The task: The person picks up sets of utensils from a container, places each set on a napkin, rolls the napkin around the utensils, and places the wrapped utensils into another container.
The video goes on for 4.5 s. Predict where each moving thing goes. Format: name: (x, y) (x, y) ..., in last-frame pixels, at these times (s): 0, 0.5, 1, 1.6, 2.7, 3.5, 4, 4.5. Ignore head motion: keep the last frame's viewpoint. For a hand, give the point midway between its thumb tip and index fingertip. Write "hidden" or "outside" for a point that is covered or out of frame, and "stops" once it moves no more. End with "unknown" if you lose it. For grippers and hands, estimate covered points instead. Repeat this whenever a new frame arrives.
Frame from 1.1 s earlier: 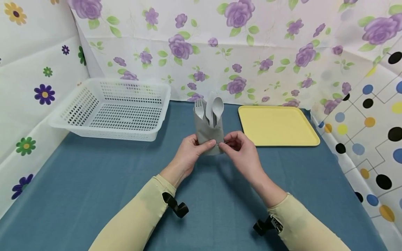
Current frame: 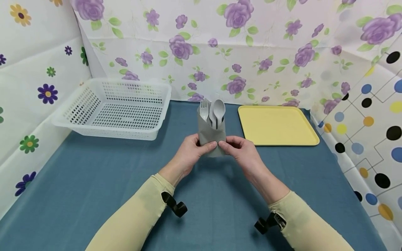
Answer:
gray napkin bundle with plastic cutlery: (212, 128) (212, 129) (211, 130) (211, 131) (211, 131) (207, 126) (208, 126) (195, 119)
left hand: (213, 140) (214, 140) (215, 140) (215, 140) (214, 140) (211, 137) (211, 135) (198, 129)

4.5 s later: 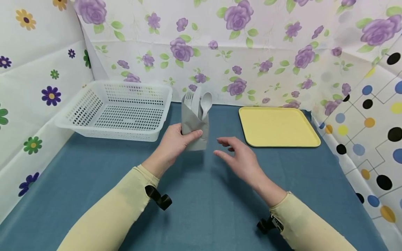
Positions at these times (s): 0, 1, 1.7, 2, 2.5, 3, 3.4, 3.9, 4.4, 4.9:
gray napkin bundle with plastic cutlery: (195, 120) (155, 103) (140, 104) (141, 107) (144, 112) (147, 117) (148, 118) (148, 119) (147, 120) hidden
left hand: (198, 130) (156, 113) (140, 110) (140, 112) (141, 118) (143, 124) (145, 126) (144, 126) (141, 125) unknown
right hand: (214, 146) (190, 142) (166, 140) (163, 141) (160, 140) (159, 140) unknown

